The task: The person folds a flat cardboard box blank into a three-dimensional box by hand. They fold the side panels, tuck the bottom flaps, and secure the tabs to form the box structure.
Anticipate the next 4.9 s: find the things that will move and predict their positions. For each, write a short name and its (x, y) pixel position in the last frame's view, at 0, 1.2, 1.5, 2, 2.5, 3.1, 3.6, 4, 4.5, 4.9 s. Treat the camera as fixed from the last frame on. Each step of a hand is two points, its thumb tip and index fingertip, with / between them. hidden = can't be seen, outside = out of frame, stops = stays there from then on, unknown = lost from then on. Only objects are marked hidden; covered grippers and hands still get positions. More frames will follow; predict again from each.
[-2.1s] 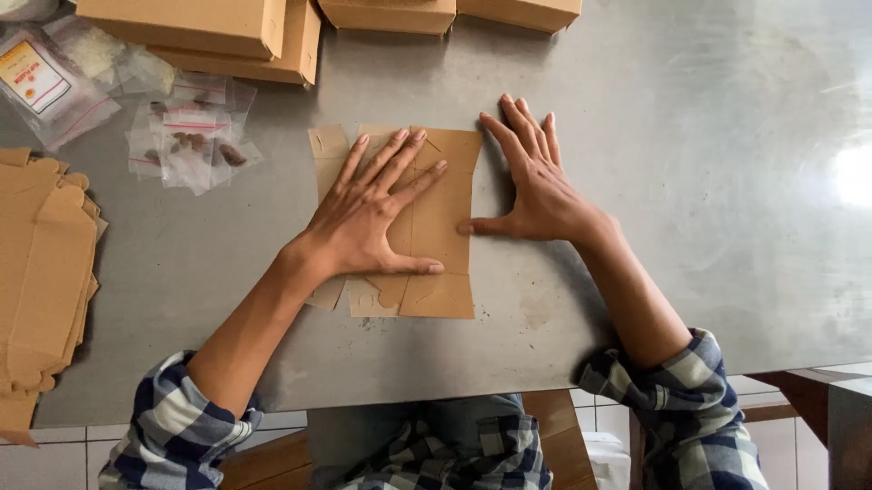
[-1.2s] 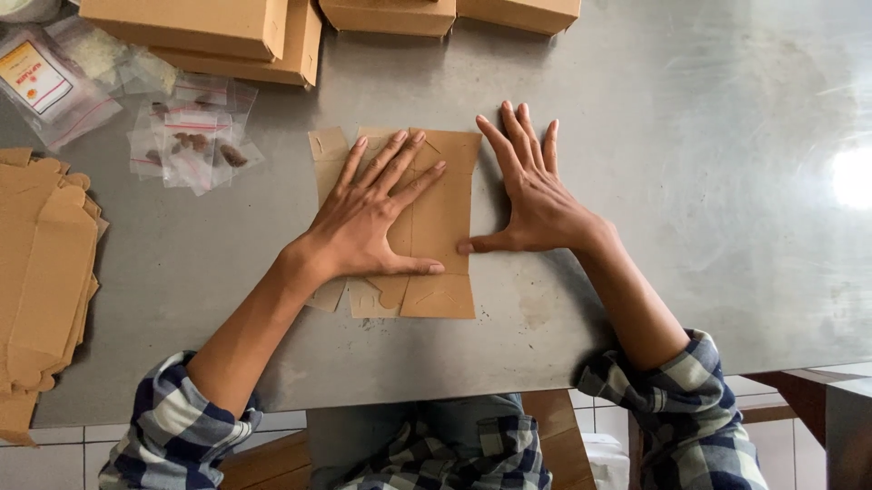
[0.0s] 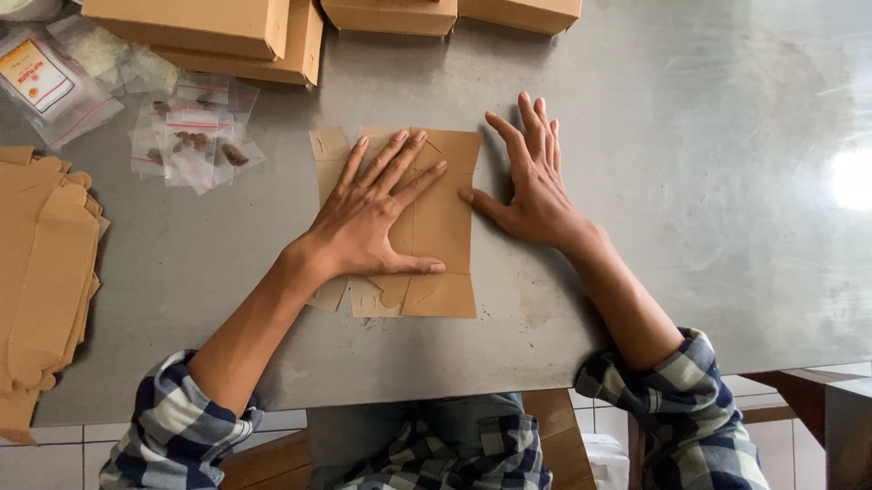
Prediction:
right hand: (459, 197)/(486, 116) (462, 271)/(467, 129) (459, 250)/(471, 129) (469, 195)/(480, 132) (473, 178)/(490, 134) (465, 227)/(474, 133) (469, 263)/(468, 140) (461, 284)/(462, 140) (463, 228)/(469, 138) (464, 187)/(477, 138)

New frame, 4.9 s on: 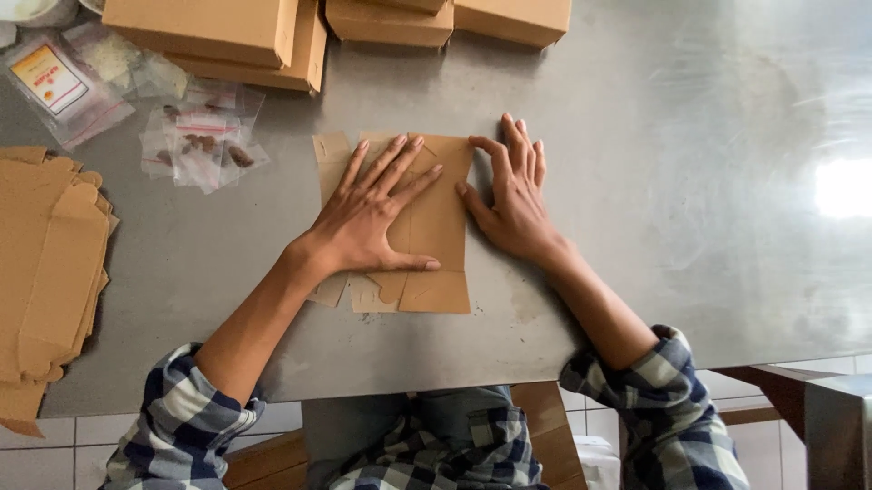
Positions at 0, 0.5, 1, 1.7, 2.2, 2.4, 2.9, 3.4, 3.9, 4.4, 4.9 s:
right hand: (459, 189)/(471, 144) (463, 186)/(474, 143) (451, 241)/(467, 144) (449, 275)/(452, 153) (459, 209)/(478, 135) (462, 189)/(480, 138) (464, 183)/(484, 138) (459, 223)/(476, 139) (456, 261)/(475, 138) (451, 264)/(472, 141) (448, 209)/(474, 145)

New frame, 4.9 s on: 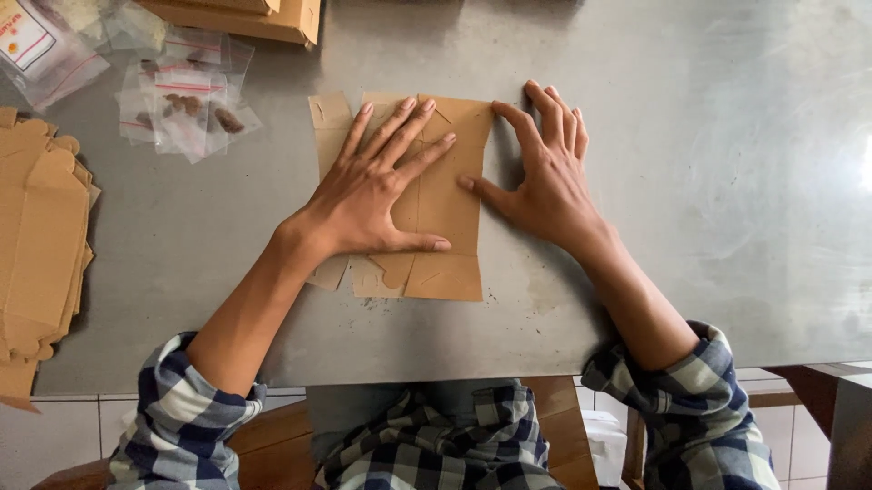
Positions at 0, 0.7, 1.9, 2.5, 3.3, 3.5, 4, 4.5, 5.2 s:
flat brown cardboard box blank: (405, 197) (404, 196) (404, 200) (397, 199) (421, 201) (436, 209) (446, 196) (434, 200) (430, 200)
left hand: (450, 250)/(455, 134) (449, 250)/(454, 133) (355, 134)/(335, 145) (385, 158)/(375, 127) (394, 159)/(412, 90) (415, 204)/(468, 136) (468, 282)/(499, 197) (470, 285)/(489, 199) (340, 128)/(317, 96)
right hand: (461, 182)/(494, 106) (473, 163)/(494, 107) (440, 235)/(413, 179) (426, 232)/(407, 195) (516, 124)/(495, 118) (540, 105)/(512, 104) (600, 78)/(541, 102) (577, 101)/(564, 84) (469, 194)/(455, 175)

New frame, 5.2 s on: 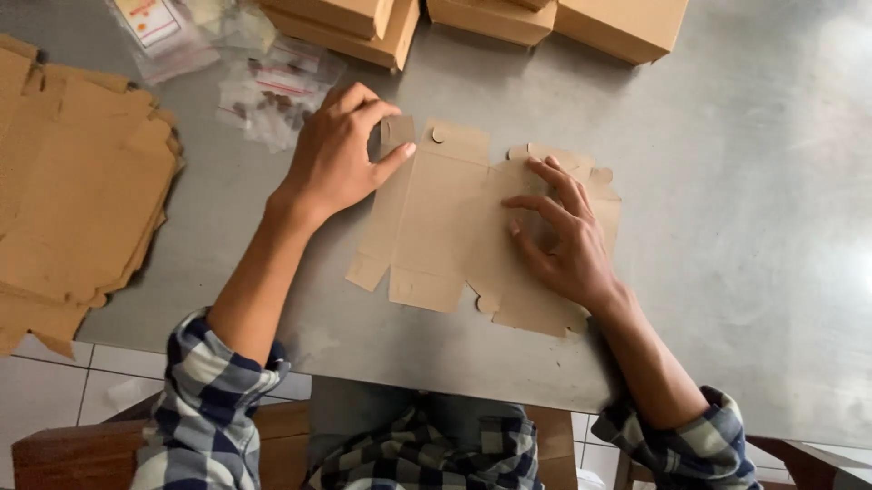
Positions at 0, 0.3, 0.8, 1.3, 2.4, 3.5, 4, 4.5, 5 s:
flat brown cardboard box blank: (480, 225) (481, 226) (505, 222) (555, 234) (541, 238) stops
left hand: (410, 147)/(395, 116) (397, 130)/(390, 132) (382, 102)/(468, 130) (509, 253)/(537, 215) (495, 176)/(492, 124) (491, 218)/(503, 134) (489, 257)/(503, 142) (484, 283)/(509, 141) (485, 274)/(501, 138)
right hand: (517, 224)/(507, 206) (516, 224)/(506, 200) (527, 220)/(517, 201) (540, 221)/(537, 192) (531, 215)/(547, 157) stops

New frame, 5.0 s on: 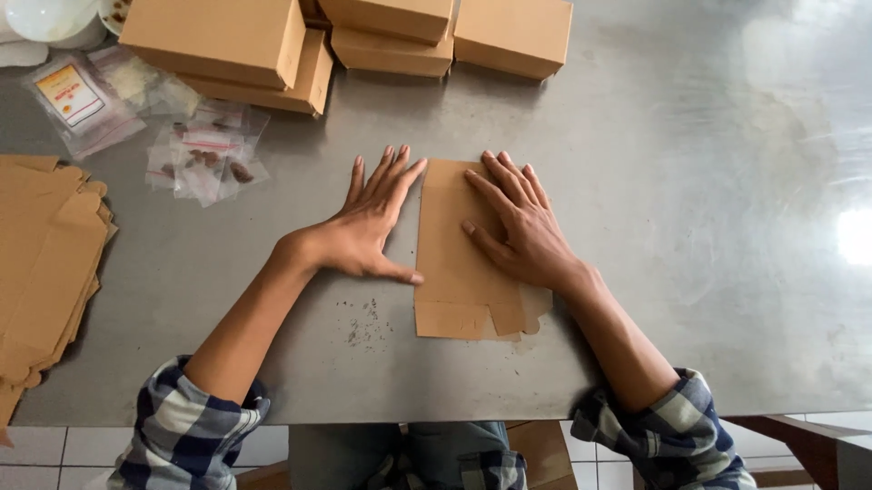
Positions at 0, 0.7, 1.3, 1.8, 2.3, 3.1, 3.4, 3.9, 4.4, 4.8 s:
left hand: (428, 292)/(424, 162) (419, 205)/(406, 142) (424, 253)/(412, 152) (422, 292)/(421, 160) (424, 310)/(424, 164) (436, 214)/(409, 138) (436, 186)/(406, 127) (432, 192)/(412, 139) (433, 282)/(418, 153) (431, 295)/(419, 156)

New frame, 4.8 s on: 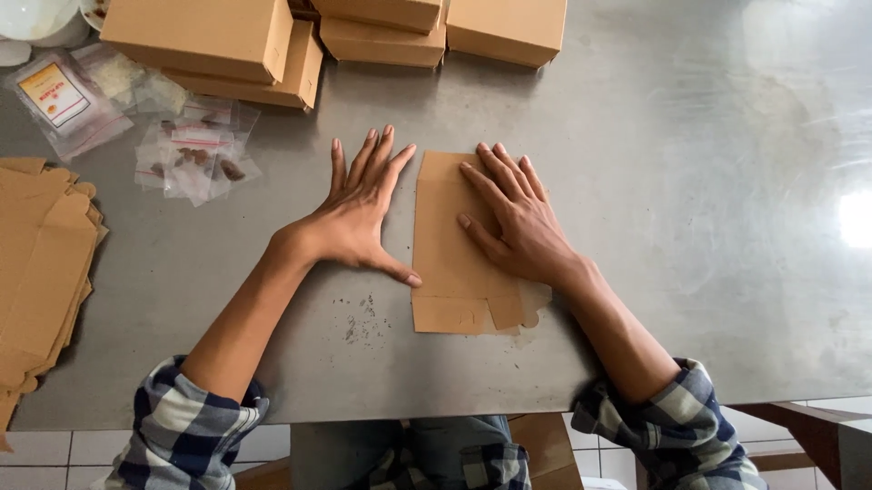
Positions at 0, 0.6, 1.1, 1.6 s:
left hand: (428, 290)/(413, 149) (428, 249)/(412, 146) (424, 190)/(403, 137) (435, 203)/(405, 146)

